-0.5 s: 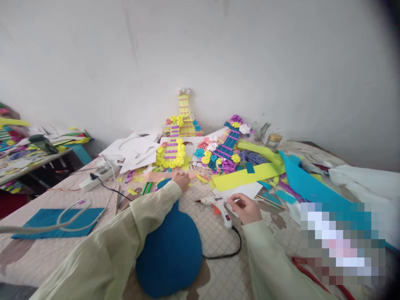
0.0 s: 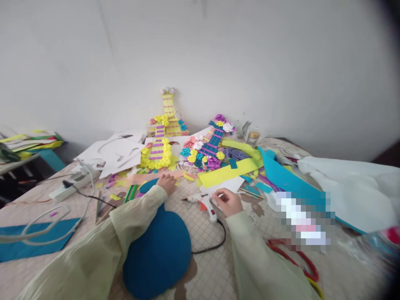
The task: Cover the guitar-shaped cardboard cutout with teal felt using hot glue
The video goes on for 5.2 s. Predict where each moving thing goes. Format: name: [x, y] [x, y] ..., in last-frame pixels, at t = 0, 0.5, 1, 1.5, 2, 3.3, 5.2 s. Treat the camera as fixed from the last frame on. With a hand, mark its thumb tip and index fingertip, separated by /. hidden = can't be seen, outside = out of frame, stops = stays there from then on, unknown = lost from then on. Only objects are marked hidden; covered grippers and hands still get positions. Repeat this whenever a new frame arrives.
small yellow felt piece: hidden hidden [187, 222] [186, 208] [181, 206] hidden [179, 187]
long teal felt sheet: [291, 182] [291, 182] [291, 182] [291, 182] [291, 182] [291, 182] [280, 161]
left hand: [177, 187]/[176, 183] [173, 178]/[172, 181] [190, 205]/[186, 210] [189, 212]/[182, 218] [182, 206]/[182, 213] unknown
right hand: [214, 195]/[215, 197] [214, 195]/[214, 197] [197, 209]/[193, 206] [200, 203]/[200, 207] [201, 203]/[203, 204] [217, 201]/[219, 202] [289, 173]/[293, 170]

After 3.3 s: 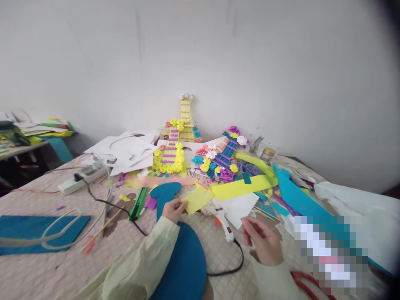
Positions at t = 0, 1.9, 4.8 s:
white foam board with guitar-shaped hole: [128, 150] [128, 150] [154, 178]
long teal felt sheet: [306, 204] [297, 182] [326, 215]
right hand: [244, 220]/[242, 221] [307, 197]/[311, 193] outside

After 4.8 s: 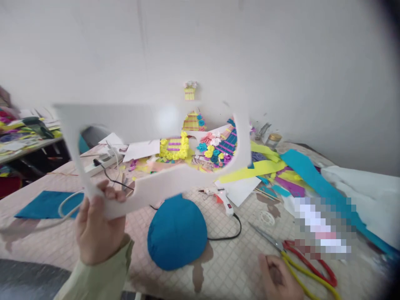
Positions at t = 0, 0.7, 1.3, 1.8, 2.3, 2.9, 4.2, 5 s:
white foam board with guitar-shaped hole: [159, 154] [245, 240] [246, 242] [256, 240] [234, 236] [199, 246] [193, 196] [180, 210]
left hand: [101, 194]/[109, 184] [159, 240]/[168, 231] [149, 228]/[162, 225] [163, 235]/[171, 223] [147, 228]/[154, 222] [133, 222]/[136, 219] [172, 223]/[172, 214] [150, 228]/[153, 216]
right hand: [263, 258]/[265, 263] [305, 274]/[296, 260] [305, 279]/[295, 266] [318, 272]/[305, 266] [290, 276]/[276, 268] [297, 276]/[296, 267] [291, 270]/[290, 267] [277, 249]/[272, 245]

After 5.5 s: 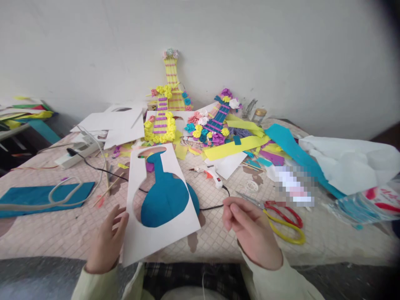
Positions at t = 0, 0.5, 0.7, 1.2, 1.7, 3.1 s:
left hand: [133, 214]/[125, 204] [170, 239]/[174, 237] [173, 239]/[180, 237] [178, 242]/[182, 240] [179, 237]/[183, 242] [128, 208]/[127, 202]
right hand: [232, 207]/[224, 204] [183, 248]/[171, 243] [185, 250]/[172, 244] [191, 246]/[178, 238] [189, 252]/[176, 239] [202, 223]/[198, 225]

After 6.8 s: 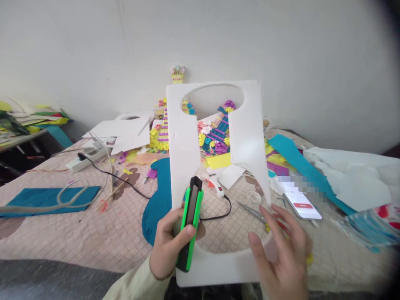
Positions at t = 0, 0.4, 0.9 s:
white foam board with guitar-shaped hole: [219, 179] [221, 180] [211, 143]
green utility knife: [190, 223] [189, 222] [210, 235]
left hand: [191, 226]/[193, 229] [190, 223]/[189, 226] [211, 250]/[209, 244]
right hand: [254, 236]/[264, 211] [242, 266]/[233, 236] [205, 261]/[208, 222]

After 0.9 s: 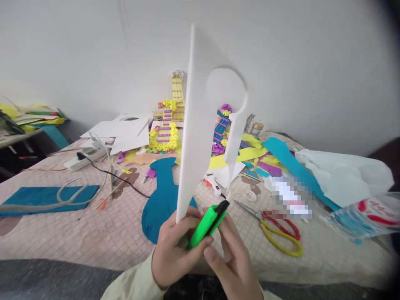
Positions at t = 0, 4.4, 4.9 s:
white hot glue gun: [212, 183] [89, 188] [94, 183]
left hand: [209, 238]/[207, 233] [92, 190]/[89, 194] unknown

